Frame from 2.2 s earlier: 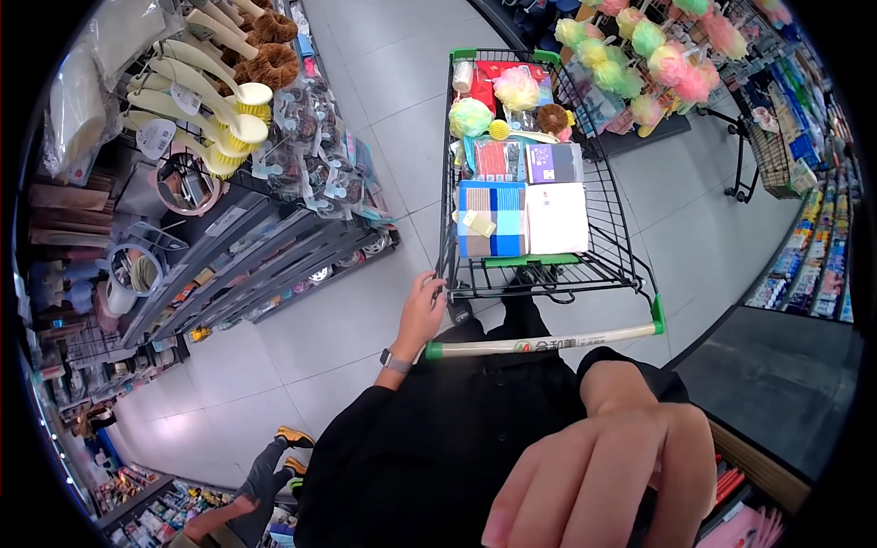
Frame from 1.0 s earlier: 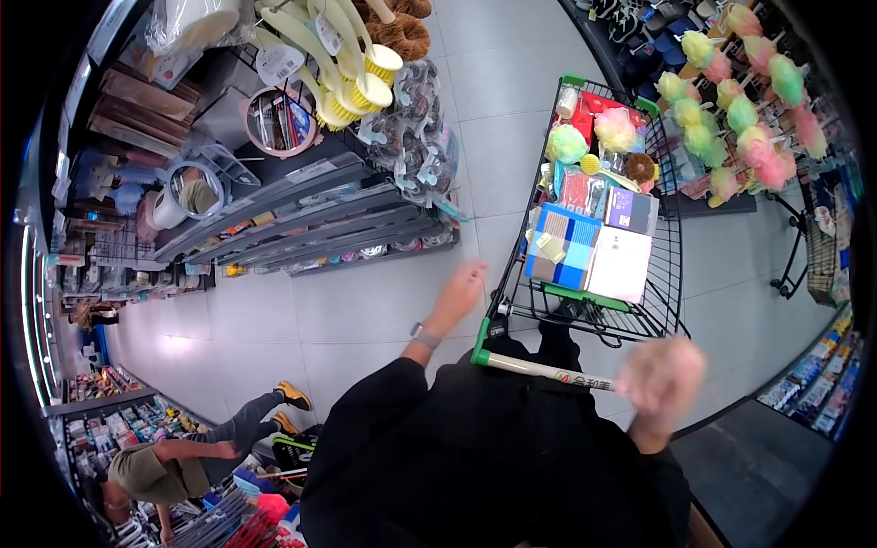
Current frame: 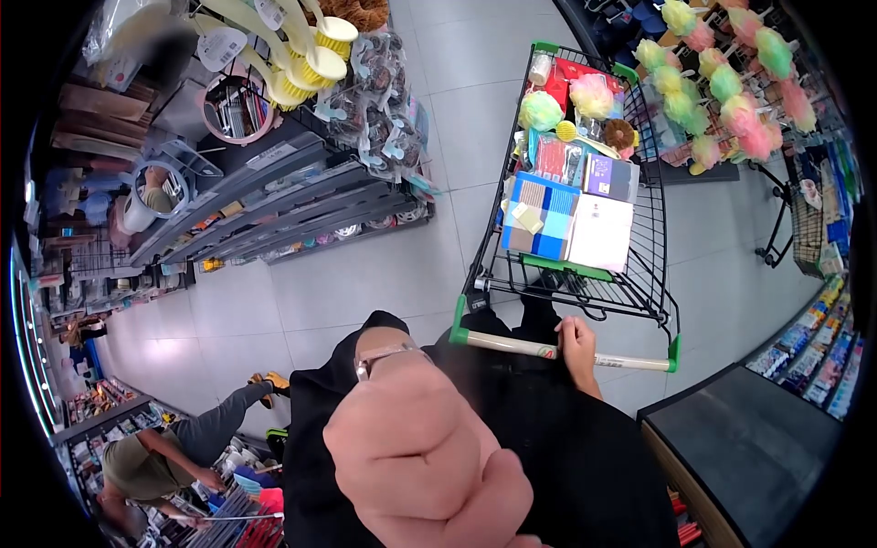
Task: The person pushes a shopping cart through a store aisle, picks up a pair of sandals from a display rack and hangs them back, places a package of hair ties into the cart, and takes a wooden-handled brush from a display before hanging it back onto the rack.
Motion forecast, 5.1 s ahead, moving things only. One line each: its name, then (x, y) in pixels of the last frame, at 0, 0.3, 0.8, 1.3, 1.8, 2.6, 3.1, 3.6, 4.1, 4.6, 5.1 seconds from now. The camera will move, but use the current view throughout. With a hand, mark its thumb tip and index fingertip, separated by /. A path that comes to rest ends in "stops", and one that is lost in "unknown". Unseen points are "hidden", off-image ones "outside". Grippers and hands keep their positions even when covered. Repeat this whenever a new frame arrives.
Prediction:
clear package of dark hair ties: (393, 145) (393, 145) (393, 145) (393, 145) (393, 145) (393, 145) (393, 145) (407, 147) (436, 147) (506, 219) (491, 277)
left hand: (496, 536)/(487, 542) (522, 328)/(514, 325) (494, 325)/(491, 322) (491, 327)/(489, 327) (539, 530)/(525, 531) (555, 474)/(563, 481) (405, 170)/(409, 177) (393, 153)/(387, 150) (406, 135)/(410, 144) (454, 160)/(462, 169) (462, 214)/(502, 205)
right hand: (566, 316)/(559, 331) (569, 320)/(563, 333) (565, 327)/(567, 334) (568, 326)/(570, 334) (564, 325)/(565, 333) (565, 327)/(567, 334) (567, 328)/(567, 335) (571, 325)/(570, 331) (578, 322)/(573, 330) (551, 278)/(555, 232) (503, 327)/(501, 285)

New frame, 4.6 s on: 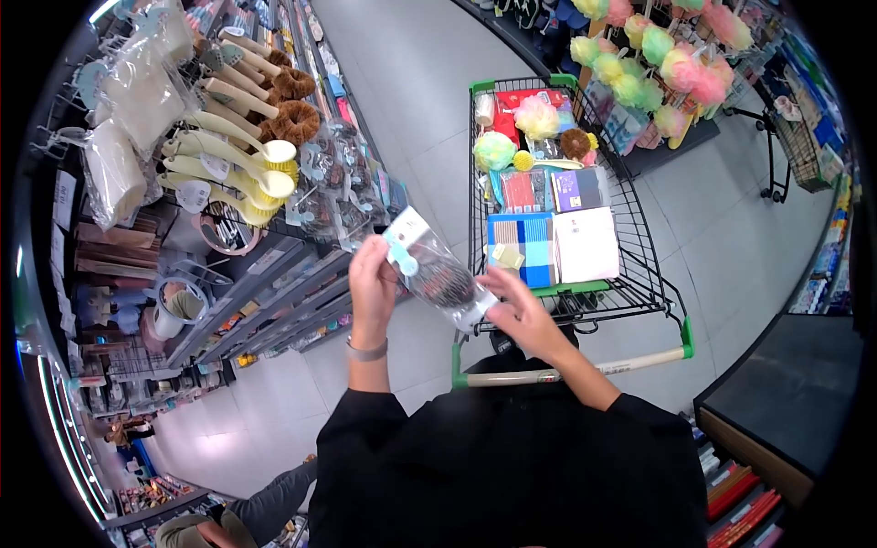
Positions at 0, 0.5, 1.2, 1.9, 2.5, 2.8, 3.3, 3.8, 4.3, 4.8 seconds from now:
clear package of dark hair ties: (438, 274) (438, 326) (439, 354) (543, 331) (576, 334) (596, 338) (600, 349) (606, 356) (598, 347) (585, 345)
left hand: (379, 240)/(387, 246) (388, 283)/(428, 264) (389, 305)/(423, 294) (494, 322)/(508, 311) (592, 363)/(562, 312) (588, 358)/(573, 320) (591, 349)/(585, 323) (590, 353)/(598, 316) (577, 336)/(591, 309) (551, 330)/(570, 301)
right hand: (488, 313)/(489, 271) (457, 365)/(454, 330) (477, 380)/(466, 374) (587, 371)/(570, 362) (584, 370)/(573, 361) (606, 381)/(604, 328) (591, 393)/(594, 348) (597, 396)/(601, 347) (596, 385)/(591, 341) (590, 376)/(580, 360)

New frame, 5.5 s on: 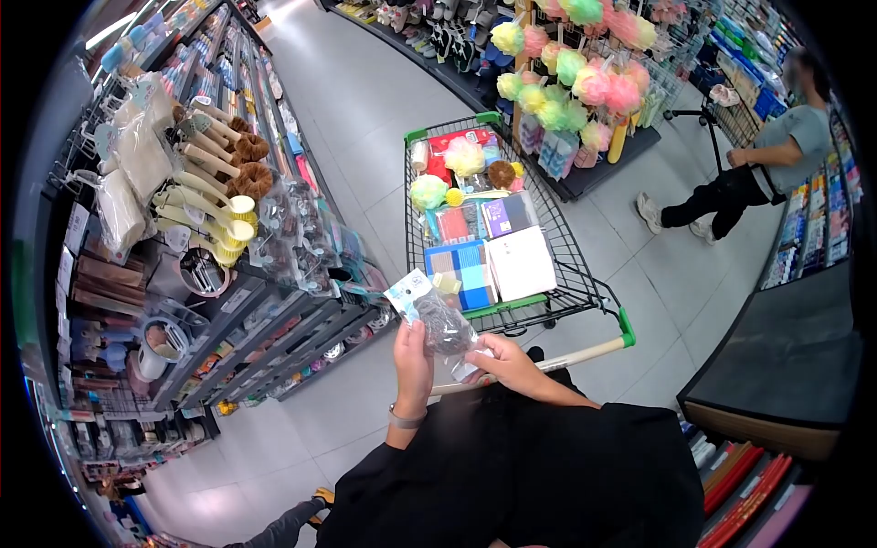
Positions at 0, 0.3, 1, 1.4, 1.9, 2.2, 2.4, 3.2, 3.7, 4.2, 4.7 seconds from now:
shopping cart with green trim: (493, 241) (493, 241) (477, 237) (472, 234) (472, 232) (473, 229) (475, 228) (467, 224) (457, 209) (457, 182) (463, 171)
clear package of dark hair ties: (441, 323) (446, 323) (451, 240) (433, 235) (432, 240) (407, 180) stops
left hand: (415, 322)/(426, 305) (393, 324)/(411, 315) (431, 359)/(432, 356) (427, 345)/(427, 343) (426, 339)/(424, 336) (426, 338)/(425, 335) (426, 338)/(425, 336) (402, 337)/(400, 335) (398, 308)/(395, 311) (413, 269)/(409, 282) (426, 259)/(423, 273)
right hand: (469, 356)/(466, 355) (453, 345)/(451, 350) (435, 246)/(434, 248) (423, 232)/(421, 241) (428, 231)/(432, 239) (446, 222)/(446, 230) (478, 237)/(477, 247) (518, 334)/(525, 341) (510, 303)/(517, 309) (513, 251)/(523, 257) (526, 225)/(536, 231)

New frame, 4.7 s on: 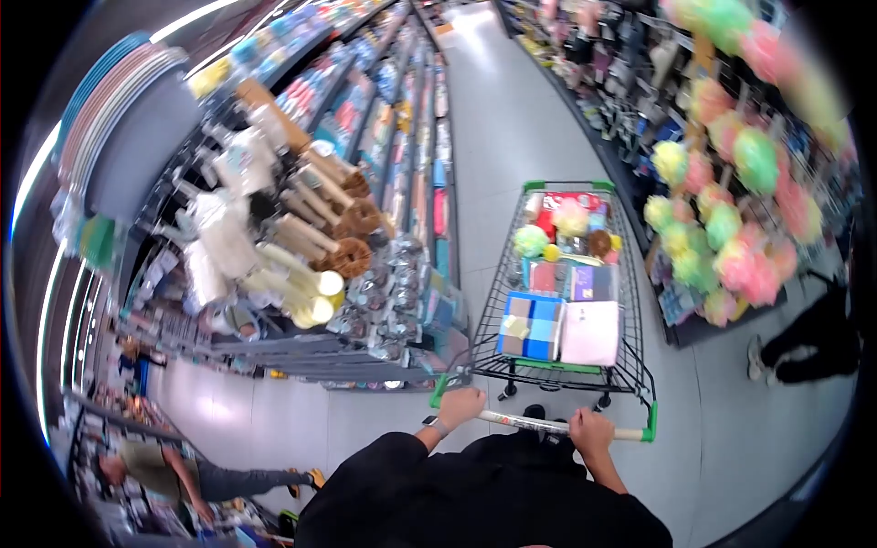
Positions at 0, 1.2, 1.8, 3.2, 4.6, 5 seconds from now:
shopping cart with green trim: (565, 299) (508, 260) (532, 247) (535, 264) (548, 257) (545, 258)
left hand: (481, 394)/(474, 401) (456, 330)/(451, 339) (473, 328)/(468, 338) (491, 351)/(486, 358) (365, 260)/(366, 259) (363, 261)/(364, 260)
right hand: (576, 414)/(581, 421) (537, 358)/(543, 366) (558, 346)/(564, 352) (494, 363)/(496, 365) (496, 373)/(503, 373) (496, 371)/(505, 371)

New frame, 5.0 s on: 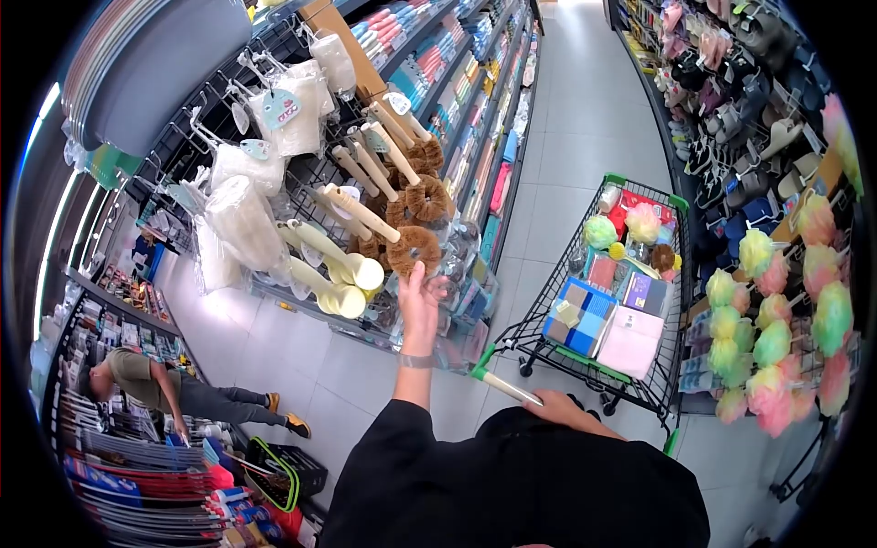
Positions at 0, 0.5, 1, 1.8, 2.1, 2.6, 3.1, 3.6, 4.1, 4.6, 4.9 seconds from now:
shopping cart with green trim: (614, 301) (612, 303) (616, 298) (618, 279) (612, 274) (576, 256) (573, 229) (576, 193) (560, 189) (540, 181) (540, 181)
wooden-handled brown ring brush: (397, 238) (372, 233) (428, 260) (516, 336) (518, 322) (510, 308) (517, 289) (545, 246) (512, 240) (488, 220) (475, 224)
left hand: (418, 265)/(419, 258) (395, 258)/(394, 252) (442, 285)/(442, 274) (523, 358)/(520, 350) (520, 344)/(517, 335) (509, 329)/(507, 319) (518, 306)/(513, 300) (544, 264)/(534, 261) (493, 257)/(481, 242) (465, 236)/(464, 208) (469, 241)/(455, 217)
right hand: (525, 405)/(533, 402) (525, 406)/(531, 402) (528, 410)/(534, 400) (533, 405)/(538, 388) (529, 394)/(533, 375) (518, 378)/(523, 363) (531, 357)/(528, 343) (551, 318)/(548, 313) (542, 274)/(539, 279) (512, 250)/(509, 240) (506, 248)/(505, 241)

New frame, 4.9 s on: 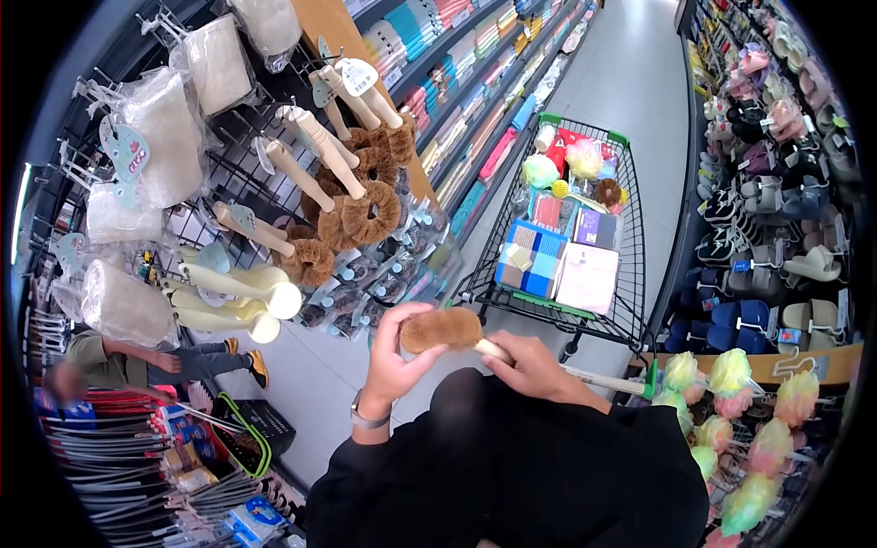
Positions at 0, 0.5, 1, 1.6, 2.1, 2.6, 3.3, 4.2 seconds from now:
wooden-handled brown ring brush: (455, 333) (431, 355) (457, 337) (474, 331) (460, 336) (434, 316) (409, 304) (426, 286)
left hand: (439, 348)/(427, 311) (380, 326)/(436, 286) (409, 293)/(441, 297) (424, 296)/(451, 277) (413, 293)/(444, 279) (378, 314)/(416, 254) (347, 318)/(392, 243) (373, 306)/(410, 270)
right hand: (487, 358)/(488, 340) (468, 375)/(462, 385) (469, 373)/(463, 367) (484, 338)/(471, 324) (480, 344)/(456, 333) (458, 357)/(453, 341) (453, 357)/(448, 343) (453, 361)/(457, 324)

